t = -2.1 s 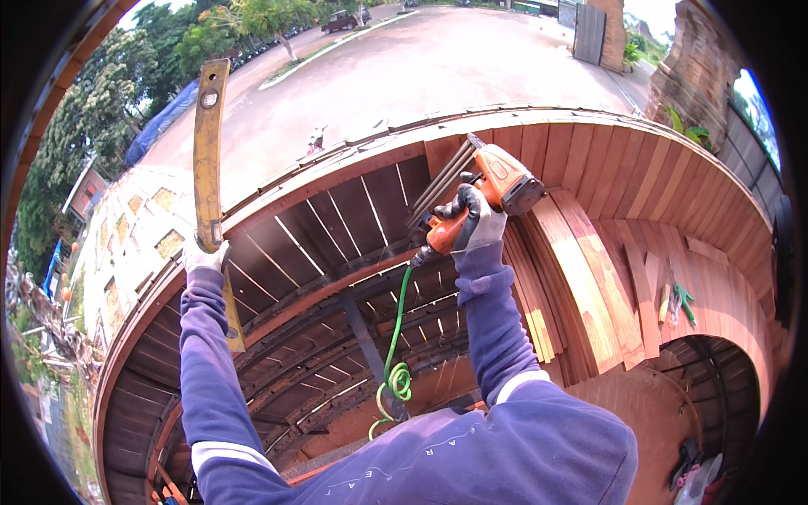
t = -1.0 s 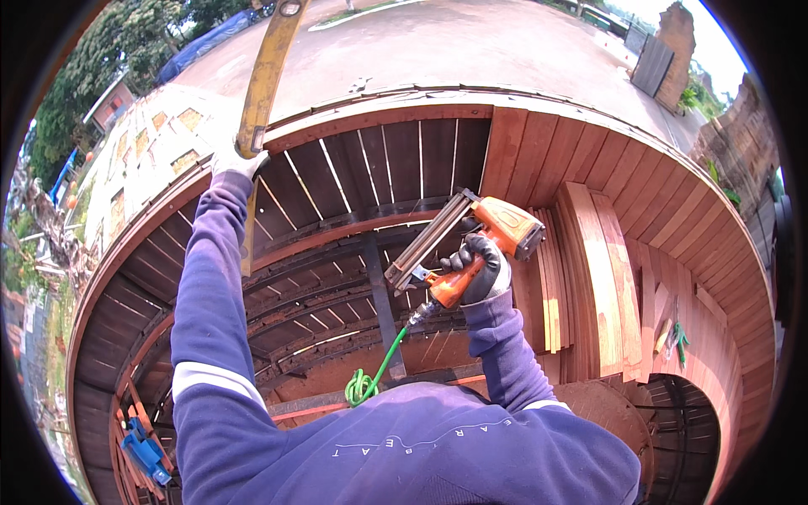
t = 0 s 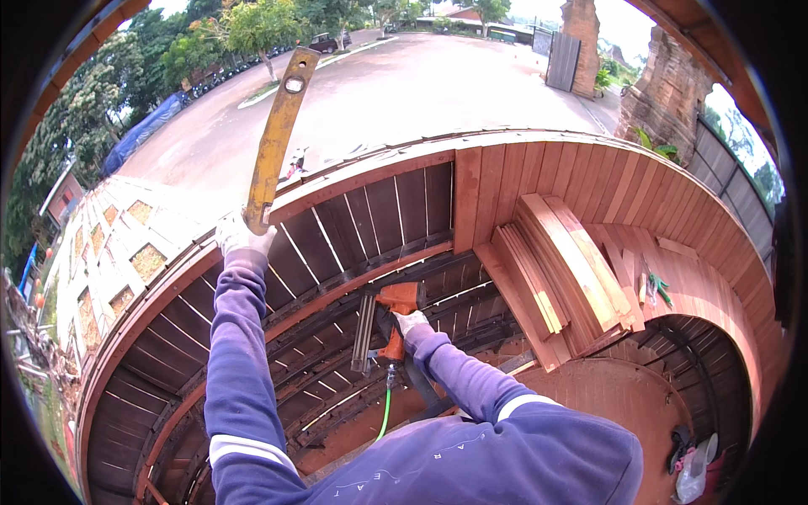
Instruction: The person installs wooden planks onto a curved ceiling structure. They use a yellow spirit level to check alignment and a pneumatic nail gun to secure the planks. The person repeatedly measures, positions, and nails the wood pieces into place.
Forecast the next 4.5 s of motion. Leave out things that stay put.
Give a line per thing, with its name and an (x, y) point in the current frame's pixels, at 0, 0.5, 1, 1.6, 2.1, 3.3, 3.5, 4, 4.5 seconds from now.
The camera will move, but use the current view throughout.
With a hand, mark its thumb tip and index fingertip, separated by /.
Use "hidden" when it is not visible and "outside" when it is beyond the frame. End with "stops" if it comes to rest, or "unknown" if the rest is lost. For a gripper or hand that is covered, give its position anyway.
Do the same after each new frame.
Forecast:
yellow spirit level: (259, 215) (266, 203) (275, 202) (296, 353) (368, 397) (690, 389) (688, 387) (687, 371) (688, 376)
short reddish wooden plank: hidden hidden hidden hidden hidden (500, 290) (503, 292) (525, 279) (507, 276)
green coiled air hose: (384, 423) (379, 420) (374, 438) (370, 457) (365, 420) stops
left hand: (274, 228)/(246, 210) (274, 224)/(252, 201) (275, 225)/(253, 205) (312, 365)/(296, 342) (375, 411)/(361, 383) (501, 287)/(488, 289) (491, 293)/(478, 292) (515, 289)/(511, 290) (481, 273)/(507, 270)
right hand: (391, 310)/(406, 316) (393, 328)/(411, 321) (393, 333)/(407, 324) (389, 340)/(399, 332) (418, 369)/(423, 347) (716, 385)/(715, 362) (715, 378)/(714, 357) (715, 362)/(716, 342) (712, 375)/(721, 354)

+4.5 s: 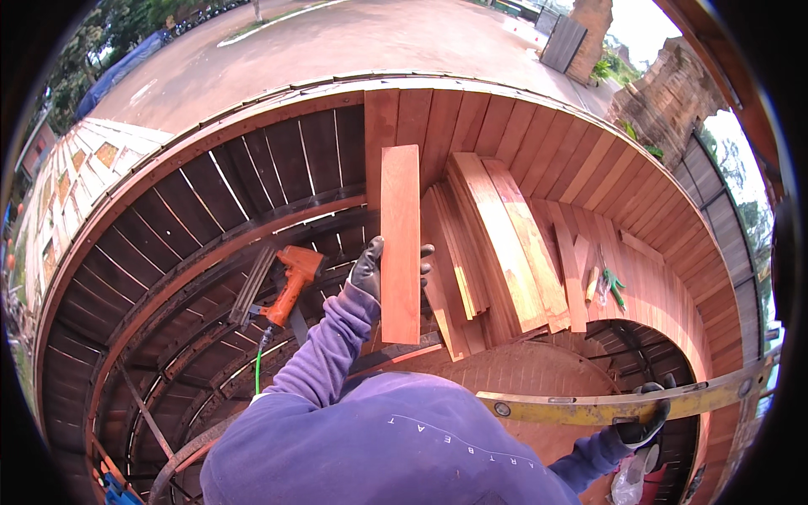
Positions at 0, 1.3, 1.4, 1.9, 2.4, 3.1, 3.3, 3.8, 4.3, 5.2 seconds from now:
yellow spirit level: (625, 408) (608, 419) (606, 419) (598, 422) (610, 397) (571, 160) (449, 135) (280, 126) (309, 125) (315, 127)
short reddish wooden plank: (400, 245) (348, 156) (347, 153) (338, 152) (342, 151) (389, 116) (389, 116) (389, 116) (344, 127) (350, 134)
left hand: (375, 238)/(415, 237) (356, 176)/(352, 162) (355, 177)/(352, 165) (349, 177)/(347, 168) (353, 176)/(349, 166) (420, 176)/(421, 137) (425, 180)/(430, 133) (312, 141)/(305, 134) (334, 132)/(323, 126) (333, 156)/(329, 146)
right hand: (654, 416)/(671, 395) (640, 424)/(663, 409) (639, 422)/(664, 409) (646, 418)/(652, 393) (655, 392)/(655, 361) (624, 116)/(588, 78) (476, 71)/(445, 51) (350, 108)/(339, 74) (362, 110)/(348, 90) (361, 116)/(347, 90)

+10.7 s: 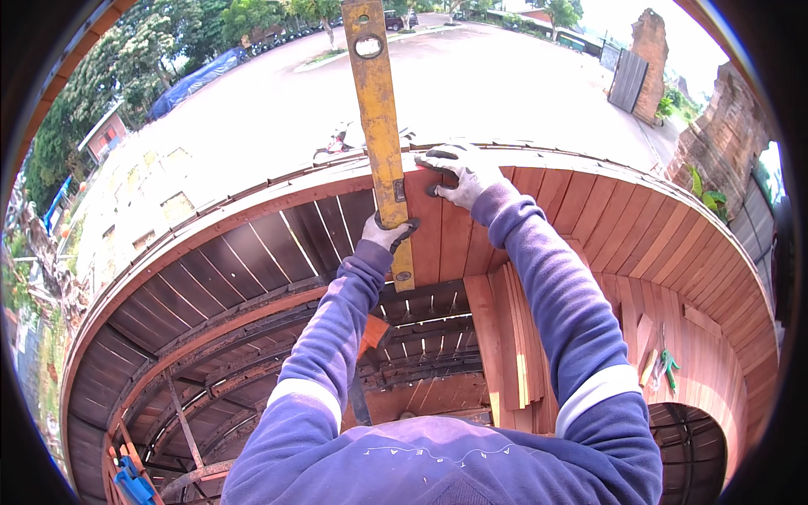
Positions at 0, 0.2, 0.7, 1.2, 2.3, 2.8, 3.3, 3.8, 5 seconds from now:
yellow spirit level: (389, 191) (389, 191) (389, 190) (388, 188) (388, 187) (386, 189) (388, 189) (387, 188) (193, 269)
left hand: (407, 226)/(402, 213) (407, 226)/(403, 213) (408, 227)/(403, 215) (408, 227)/(402, 217) (408, 226)/(401, 216) (405, 227)/(400, 216) (407, 225)/(402, 216) (406, 214)/(399, 201) (221, 260)/(196, 237)
right hand: (432, 189)/(420, 160) (432, 189)/(420, 160) (432, 187)/(425, 148) (433, 189)/(427, 155) (432, 188)/(425, 155) (430, 189)/(423, 145) (434, 189)/(435, 140) (432, 187)/(429, 143) (445, 181)/(439, 136)

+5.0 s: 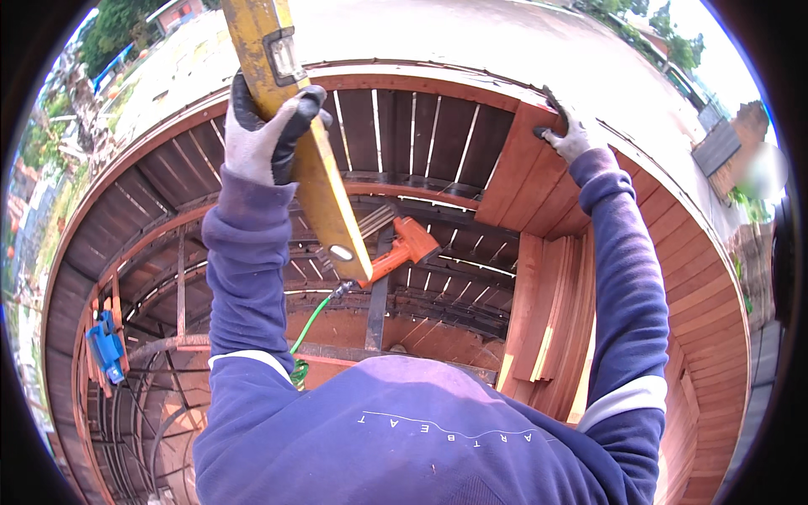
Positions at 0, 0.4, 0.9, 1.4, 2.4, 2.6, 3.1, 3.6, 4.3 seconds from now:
yellow spirit level: (280, 88) (197, 326) (223, 336) (222, 327) (224, 317) stops
orange pneumatic nail gun: (398, 247) (398, 247) (398, 247) (398, 247) (398, 247) (393, 247) (396, 256) (473, 265) (470, 260)
green coiled air hose: (298, 369) (298, 369) (298, 369) (298, 369) hidden hidden (302, 384) (325, 377) (329, 376)
left hand: (309, 98)/(286, 71) (215, 332)/(186, 312) (233, 343)/(216, 328) (234, 334)/(212, 314) (399, 273)/(380, 227) (389, 274)/(376, 228) (383, 280)/(383, 235) (452, 282)/(468, 248) (452, 275)/(463, 237)
right hand: (540, 129)/(548, 87) (535, 120)/(537, 93) (530, 121)/(534, 77) (541, 122)/(548, 91) (535, 127)/(539, 95) (526, 127)/(535, 96) (526, 126)/(532, 87) stops

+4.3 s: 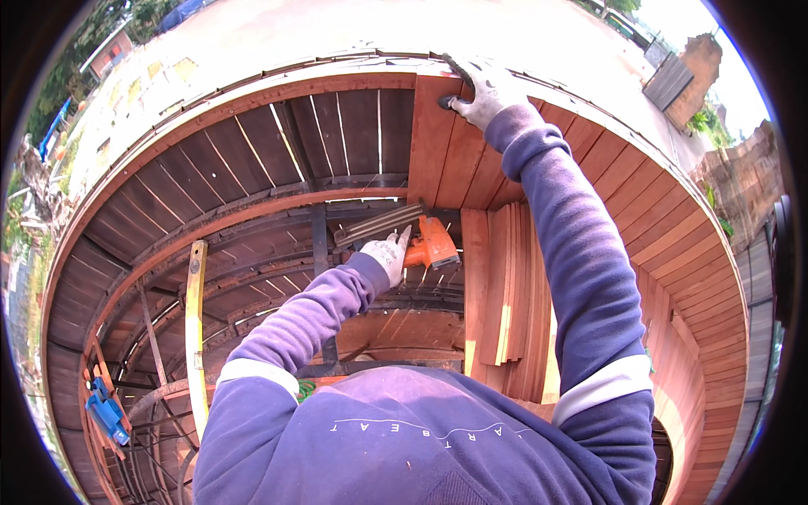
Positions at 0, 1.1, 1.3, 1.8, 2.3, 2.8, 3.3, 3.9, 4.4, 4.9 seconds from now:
orange pneumatic nail gun: (420, 247) (415, 247) (414, 225) (434, 165) (436, 151) (427, 155) (417, 147) (342, 180) (368, 240) (478, 160)
short reddish wooden plank: (431, 143) (428, 144) (431, 138) (431, 98) (431, 90) (429, 92) (437, 97) (424, 144) stops
green coiled air hose: (304, 390) (306, 391) (296, 388) (316, 356) (321, 349) (316, 350) (318, 349) (317, 372) (341, 351) (357, 336)
left hand: (400, 270)/(405, 227) (397, 272)/(399, 229) (397, 257)/(393, 203) (411, 200)/(413, 145) (420, 187)/(418, 132) (417, 192)/(417, 143) (408, 184)/(409, 133) (362, 212)/(331, 181) (341, 271)/(346, 251) (343, 338)/(348, 336)
right hand: (446, 96)/(448, 52) (448, 100)/(448, 53) (450, 100)/(448, 49) (469, 95)/(458, 46) (471, 96)/(464, 45) (471, 95)/(459, 56) (471, 96)/(461, 60) (461, 74)/(472, 59) (352, 249)/(352, 243) (454, 166)/(459, 153)

